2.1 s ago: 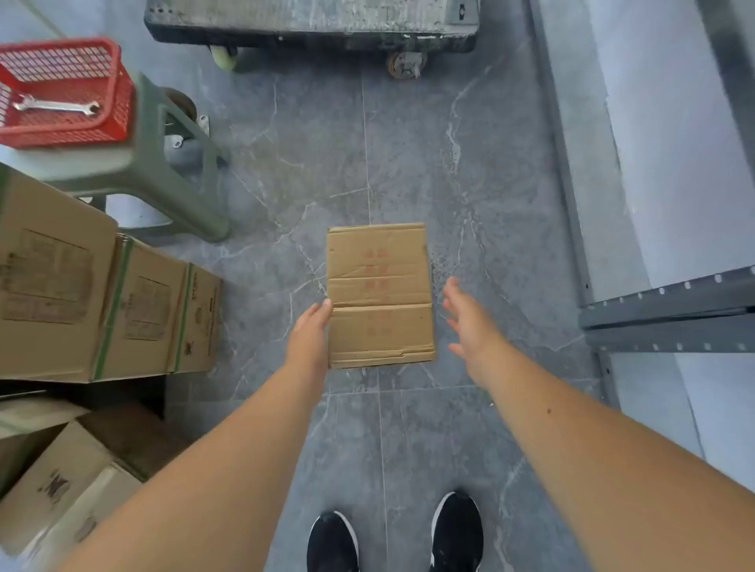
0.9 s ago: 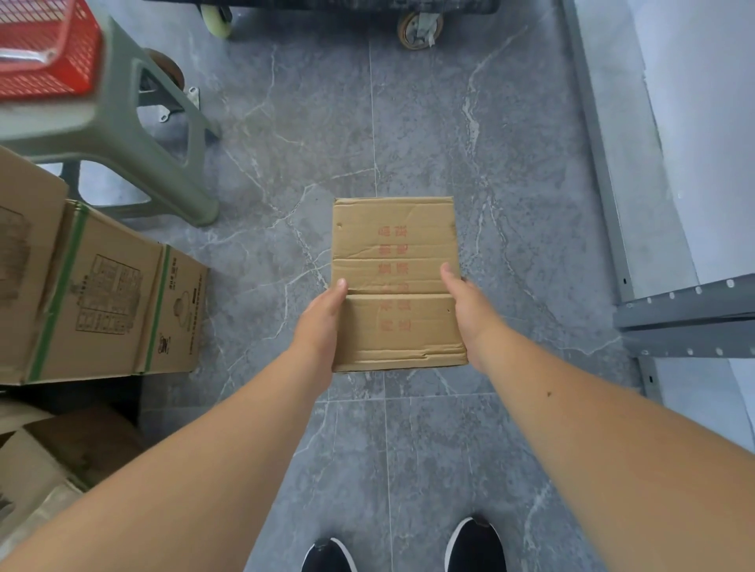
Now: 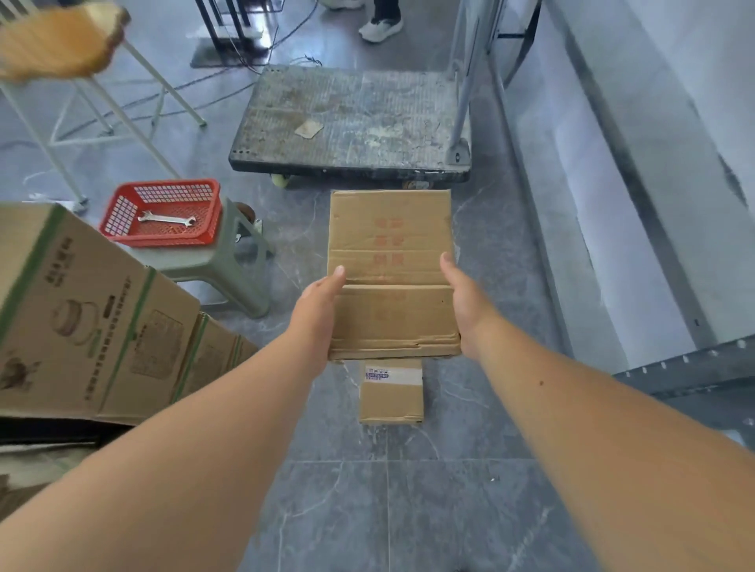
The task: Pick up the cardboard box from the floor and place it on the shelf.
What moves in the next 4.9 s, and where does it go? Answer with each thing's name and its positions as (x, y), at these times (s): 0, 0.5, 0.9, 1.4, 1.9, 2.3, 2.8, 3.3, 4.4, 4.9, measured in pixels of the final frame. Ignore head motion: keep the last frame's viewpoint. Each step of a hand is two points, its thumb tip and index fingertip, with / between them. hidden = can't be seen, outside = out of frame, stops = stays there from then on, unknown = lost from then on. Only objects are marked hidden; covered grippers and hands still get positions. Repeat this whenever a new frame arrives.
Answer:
brown cardboard box with labels and red print: (392, 274) (388, 71) outside hidden hidden hidden hidden hidden hidden hidden
left hand: (343, 266)/(338, 281) (299, 32)/(304, 96) unknown
right hand: (439, 254)/(436, 270) outside/(459, 73) unknown

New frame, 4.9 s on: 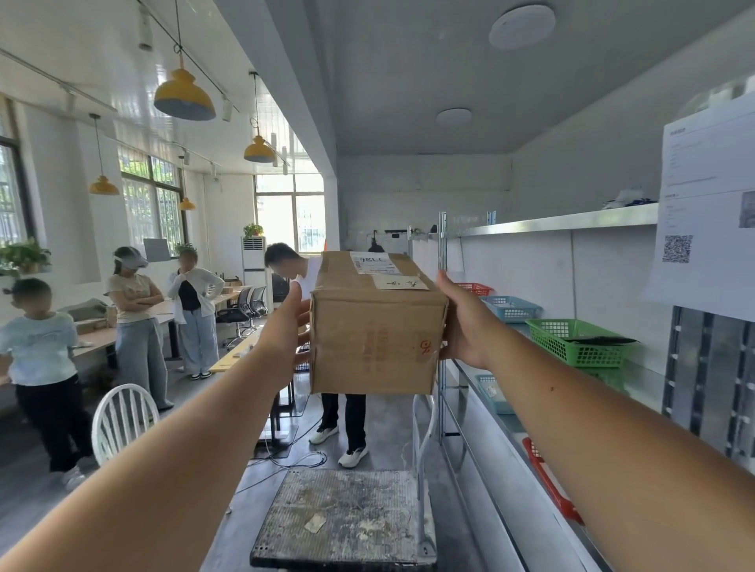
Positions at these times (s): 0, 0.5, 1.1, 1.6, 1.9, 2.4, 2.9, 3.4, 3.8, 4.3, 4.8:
brown cardboard box with labels and red print: (377, 322) (371, 314) (362, 307) (357, 311) (356, 309) (358, 311) (352, 279) (348, 271) (364, 277) stops
left hand: (295, 283)/(326, 302) (313, 286)/(325, 304) (317, 321)/(309, 295) (318, 327)/(291, 264) (302, 293)/(293, 270) (279, 271)/(280, 270) (259, 280)/(266, 282) (273, 304)/(281, 309) (290, 322)/(299, 326) (293, 327)/(302, 330) (254, 291)/(310, 324)
right hand: (433, 271)/(403, 299) (415, 310)/(402, 304) (413, 358)/(398, 309) (391, 353)/(398, 320) (392, 356)/(404, 312) (403, 333)/(425, 301) (411, 297)/(426, 296) (398, 304)/(412, 307) (372, 308)/(391, 304) (384, 304)/(405, 292) (389, 294)/(400, 286)

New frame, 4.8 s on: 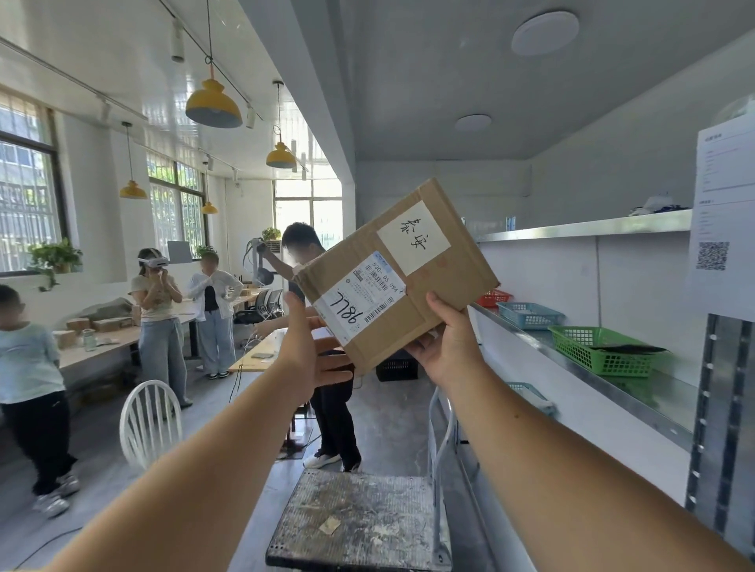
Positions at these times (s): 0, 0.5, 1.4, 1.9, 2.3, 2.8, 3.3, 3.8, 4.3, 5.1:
brown cardboard box with labels and red print: (396, 276) (402, 277) (392, 281) (380, 291) (370, 304) (380, 321) (422, 339) (502, 352) (653, 402) outside
left hand: (292, 291)/(342, 324) (305, 290)/(332, 314) (322, 293)/(340, 310) (312, 284)/(338, 292) (300, 297)/(344, 308) (312, 312)/(354, 322) (354, 325)/(386, 344) (423, 333)/(436, 346) (547, 374)/(538, 375) outside
right hand: (419, 296)/(428, 289) (430, 290)/(425, 289) (442, 272)/(415, 284) (443, 279)/(414, 291) (433, 288)/(400, 307) (440, 308)/(409, 325) (488, 325)/(459, 338) (587, 342)/(541, 356) outside/(706, 405) outside

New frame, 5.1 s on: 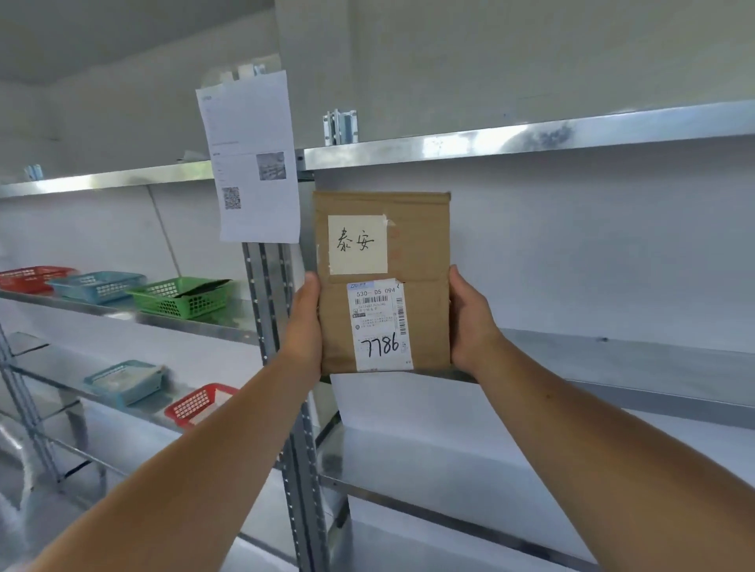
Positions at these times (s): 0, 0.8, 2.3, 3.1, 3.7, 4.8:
brown cardboard box with labels and red print: (383, 282) (691, 279) outside hidden hidden hidden
left hand: (311, 273)/(345, 285) (583, 259)/(610, 272) outside outside outside outside
right hand: (448, 263)/(412, 276) outside/(735, 279) unknown

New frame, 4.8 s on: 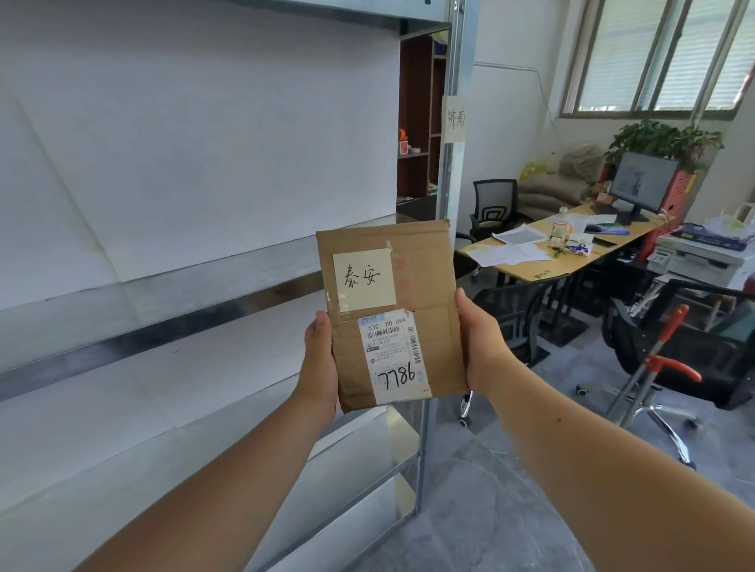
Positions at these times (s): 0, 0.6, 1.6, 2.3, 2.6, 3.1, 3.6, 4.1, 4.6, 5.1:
brown cardboard box with labels and red print: (393, 314) (407, 338) (415, 389) (394, 374) (380, 373) (363, 375) (359, 384) (355, 378) (343, 371) (335, 365)
left hand: (322, 316)/(347, 320) (350, 346)/(364, 348) (371, 407)/(390, 409) (340, 375)/(375, 384) (323, 357)/(356, 379) (335, 344)/(339, 367) (334, 365)/(329, 362) (326, 356)/(318, 341) (353, 359)/(334, 349) (350, 371)/(346, 351)
right hand: (460, 290)/(423, 307) (473, 308)/(439, 327) (468, 355)/(445, 376) (442, 346)/(417, 367) (429, 345)/(407, 372) (408, 352)/(392, 384) (395, 362)/(383, 391) (378, 367)/(377, 389) (349, 370)/(358, 387) (348, 383)/(345, 382)

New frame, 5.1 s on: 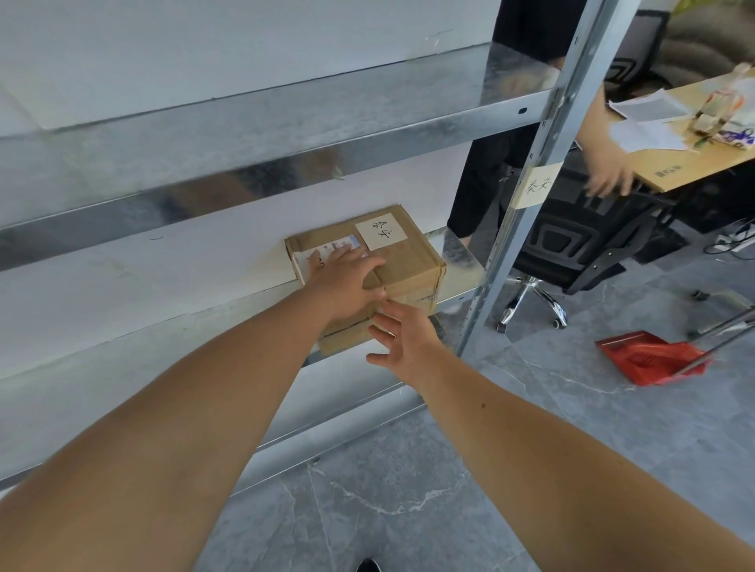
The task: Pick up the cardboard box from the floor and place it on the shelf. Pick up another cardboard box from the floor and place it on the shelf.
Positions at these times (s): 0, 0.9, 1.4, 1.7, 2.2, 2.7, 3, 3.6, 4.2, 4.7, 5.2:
left hand: (384, 289)/(382, 260) (411, 281)/(403, 265) (354, 305)/(320, 293) (225, 402)/(199, 388) outside outside unknown
right hand: (379, 306)/(375, 304) (429, 293)/(422, 293) (425, 299)/(408, 311) (351, 346)/(335, 354) (27, 543)/(66, 513) outside outside outside unknown

